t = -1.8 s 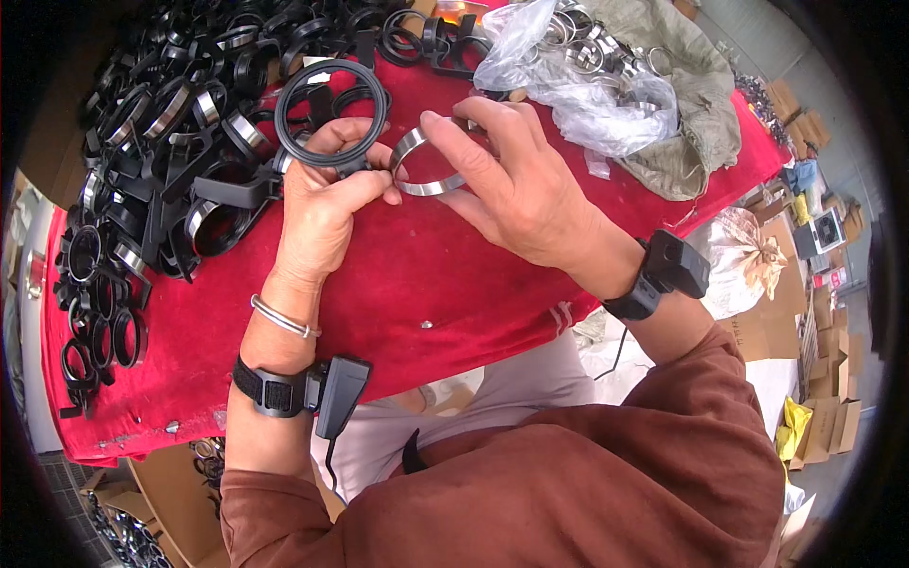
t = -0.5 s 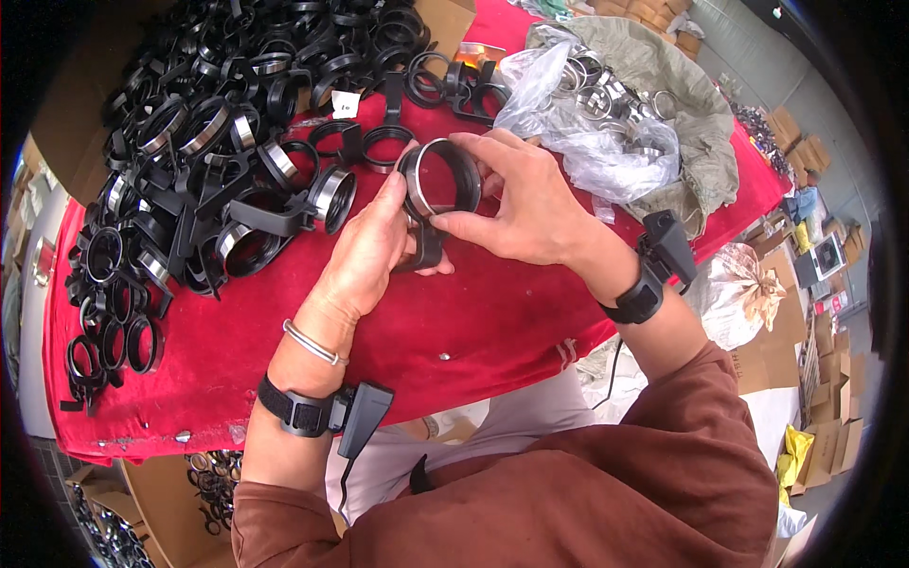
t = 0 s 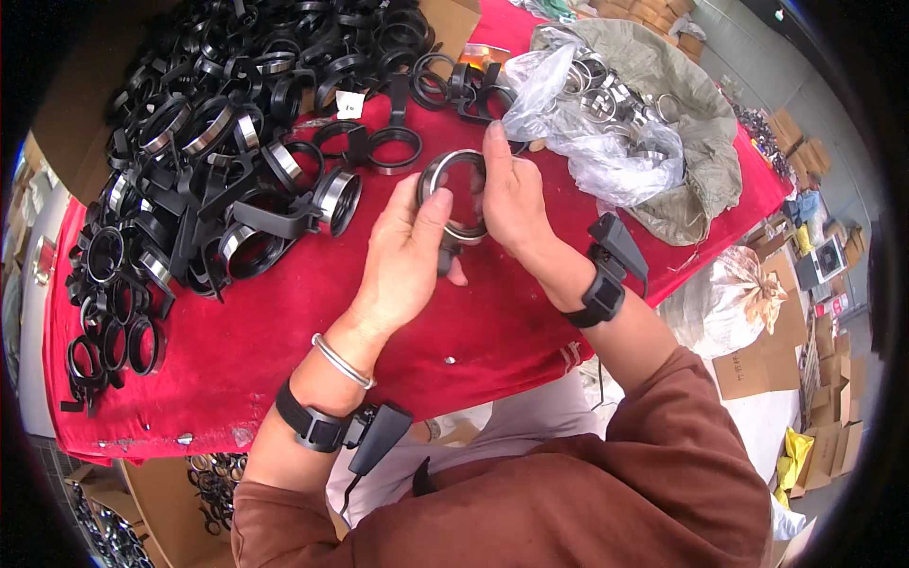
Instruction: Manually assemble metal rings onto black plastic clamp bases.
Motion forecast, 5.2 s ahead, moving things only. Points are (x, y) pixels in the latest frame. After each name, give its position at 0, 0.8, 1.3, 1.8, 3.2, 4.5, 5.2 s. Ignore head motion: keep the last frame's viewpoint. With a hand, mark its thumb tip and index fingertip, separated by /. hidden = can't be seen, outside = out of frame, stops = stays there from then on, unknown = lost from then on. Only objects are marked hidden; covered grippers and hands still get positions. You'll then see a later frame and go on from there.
black plastic clamp base: (454, 196) (343, 125) stops
shiny metal ring: (454, 195) hidden hidden (352, 114) stops
black plastic clamp base: (435, 80) (435, 80) (418, 106) (423, 164) (396, 140) (452, 170) (452, 170)
shiny metal ring: hidden hidden (513, 175) (520, 174) (536, 230) (485, 253) (485, 259)
left hand: (444, 192)/(450, 183) (458, 209)/(454, 195) (391, 157)/(435, 176) (404, 164)/(408, 168) (400, 165)/(420, 158) (472, 219)/(474, 210) (461, 227)/(470, 194)
right hand: (494, 128)/(472, 190) (468, 139)/(467, 131) (483, 138)/(488, 139) (513, 206)/(527, 178) (488, 127)/(504, 68) (506, 291)/(527, 193) (493, 293)/(491, 221)

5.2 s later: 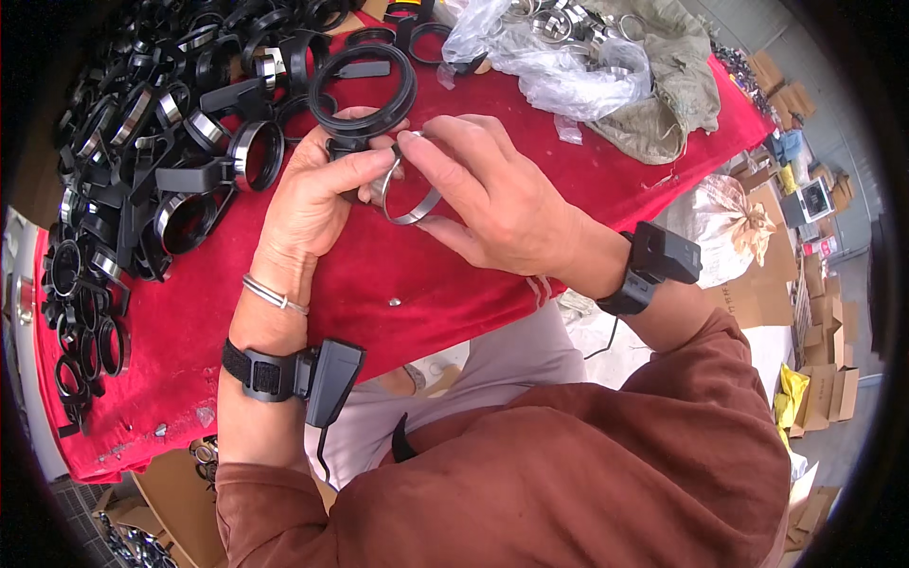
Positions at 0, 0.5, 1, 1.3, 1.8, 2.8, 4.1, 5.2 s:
black plastic clamp base: (362, 94) (395, 114) (407, 107) (402, 114) (400, 93) (303, 56) stops
shiny metal ring: (412, 185) (442, 91) (413, 100) (404, 109) (399, 89) (302, 47) stops
black plastic clamp base: (368, 43) (368, 43) (368, 43) (368, 43) (368, 43) (346, 113) (337, 96) (402, 109)
shiny metal ring: hidden hidden hidden hidden hidden hidden (431, 118) (411, 103)
left hand: (382, 154)/(392, 119) (383, 129)/(391, 113) (392, 134)/(394, 110) (383, 125)/(391, 128) (356, 116)/(339, 90) (364, 138)/(380, 131) (380, 128)/(389, 113) (383, 146)/(371, 89)
right hand: (436, 224)/(410, 140) (449, 133)/(462, 60) (423, 135)/(435, 83) (413, 149)/(428, 83) (424, 35)/(410, 94) (526, 40)/(525, 45) (471, 152)/(472, 132) (419, 141)/(416, 61)

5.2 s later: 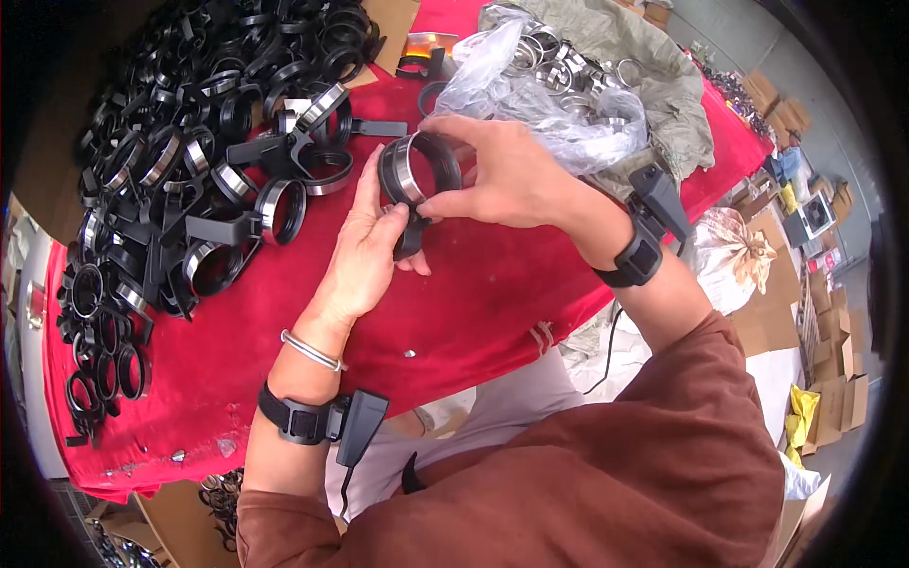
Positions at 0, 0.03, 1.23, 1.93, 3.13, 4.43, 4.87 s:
black plastic clamp base: (416, 173) (416, 173) (391, 51) hidden (326, 110) stops
shiny metal ring: (425, 169) (424, 169) (392, 55) hidden hidden hidden (311, 114)
black plastic clamp base: (436, 98) (436, 98) hidden (352, 172) (334, 156) (352, 156) (411, 174)
shiny metal ring: hidden hidden hidden hidden (403, 186) (421, 197) (442, 168)
shiny metal ring: hidden hidden hidden hidden (494, 157) hidden (471, 159)
left hand: (400, 209)/(387, 152) (400, 209)/(387, 151) (388, 196)/(364, 153) (339, 173)/(373, 171) (358, 191)/(365, 187) (389, 190)/(371, 172) (402, 196)/(413, 177)
right hand: (432, 206)/(428, 128) (432, 207)/(428, 128) (427, 5)/(396, 50) (415, 126)/(410, 133) (495, 139)/(511, 124) (438, 231)/(435, 150) (451, 208)/(446, 125)

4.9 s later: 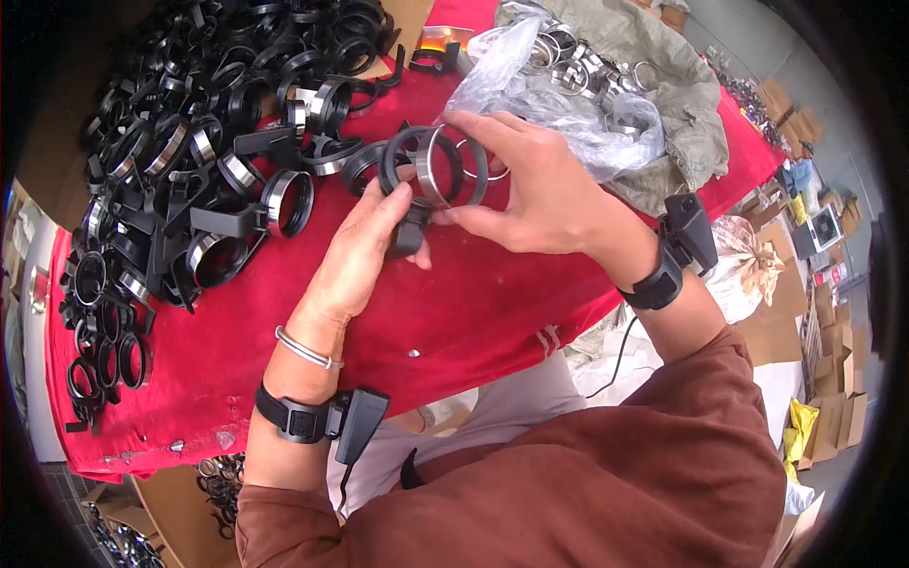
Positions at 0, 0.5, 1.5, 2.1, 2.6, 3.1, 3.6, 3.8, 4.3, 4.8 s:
black plastic clamp base: (420, 170) (428, 174) (349, 100) (368, 137) stops
shiny metal ring: (453, 166) (432, 171) (351, 104) (373, 121) stops
black plastic clamp base: (433, 60) (433, 60) hidden (435, 68) (398, 162) (374, 154) (375, 149) (377, 155) (422, 177) (438, 178)
shiny metal ring: (487, 159) (487, 159) (487, 159) (487, 159) (487, 159) (472, 180) (444, 198) (444, 197) (480, 171) (444, 176)
left hand: (411, 193)/(423, 173) (400, 189)/(409, 153) (443, 240)/(445, 179) (374, 168)/(415, 178) (359, 178)/(399, 165) (400, 196)/(385, 150) (398, 189)/(381, 153) (399, 191)/(389, 161) (377, 174)/(410, 151) (397, 183)/(410, 148)
right hand: (461, 208)/(459, 122) (454, 212)/(435, 125) (393, 32)/(361, 78) (467, 79)/(475, 75) (476, 174)/(508, 149) (470, 217)/(494, 145) (472, 225)/(457, 164) (469, 230)/(454, 164) (495, 217)/(494, 131) (456, 219)/(454, 130)

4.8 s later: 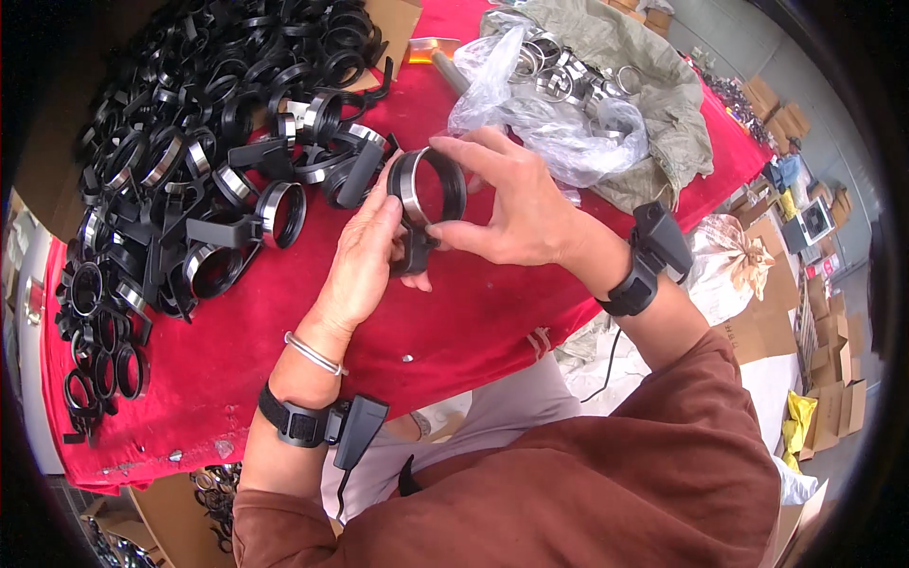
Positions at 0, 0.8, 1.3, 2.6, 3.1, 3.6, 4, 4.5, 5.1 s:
black plastic clamp base: (425, 189) (436, 181) (484, 115) hidden hidden hidden hidden hidden hidden
shiny metal ring: (430, 187) (426, 183) (481, 112) hidden hidden hidden hidden hidden hidden
bunch of black plastic clamp bases: hidden hidden hidden hidden (284, 65) (274, 77) (359, 79) (384, 95) (378, 78)
left hand: (385, 195)/(397, 160) (418, 193)/(411, 201) (428, 213)/(392, 176) (420, 250)/(416, 210) (415, 262)/(404, 235) (418, 264)/(418, 223) (418, 262)/(410, 217) (416, 269)/(409, 231) (404, 267)/(390, 205)
right hand: (443, 229)/(440, 142) (470, 115)/(442, 164) (501, 45)/(458, 82) (394, 138)/(378, 139) (347, 102)/(332, 72) (280, 97)/(282, 68) (387, 74)/(396, 52) (418, 122)/(395, 110) (385, 90)/(398, 60)

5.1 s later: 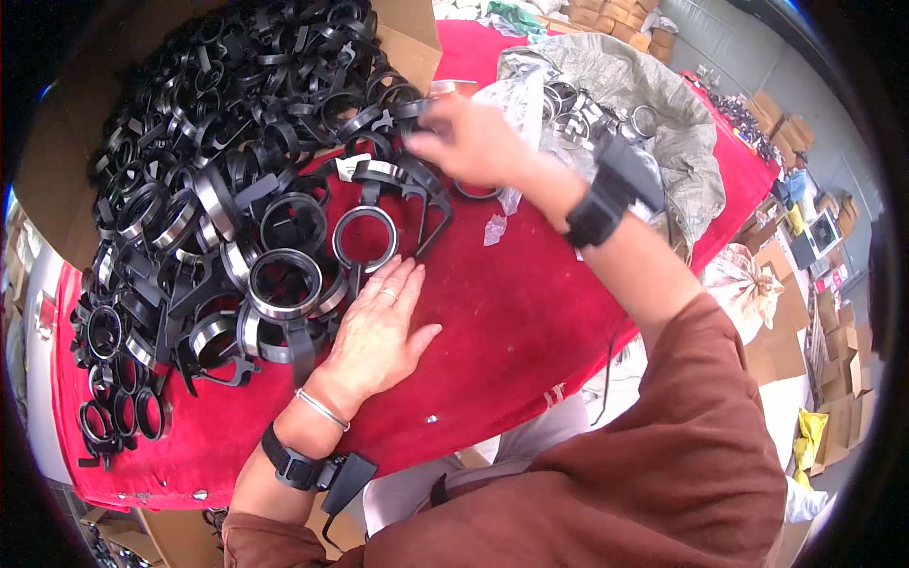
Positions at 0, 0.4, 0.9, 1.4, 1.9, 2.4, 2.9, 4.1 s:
bunch of black plastic clamp bases: (405, 131) (367, 90) (491, 199) (489, 180) stops
heap of black clamps with metal rings: (192, 291) (192, 291) (192, 291) (192, 291) (192, 291) (163, 319) (157, 289) outside
left hand: (431, 327)/(418, 267) (454, 331)/(454, 274) (408, 295)/(398, 268) (438, 332)/(434, 326) (388, 425)/(380, 401) (118, 439)/(80, 443) (112, 392)/(72, 376) unknown
right hand: (413, 148)/(425, 113) (358, 137)/(365, 73) (454, 137)/(469, 120) (361, 211)/(377, 181) (523, 362)/(533, 284) (342, 367)/(316, 235) (230, 323)/(253, 211) unknown

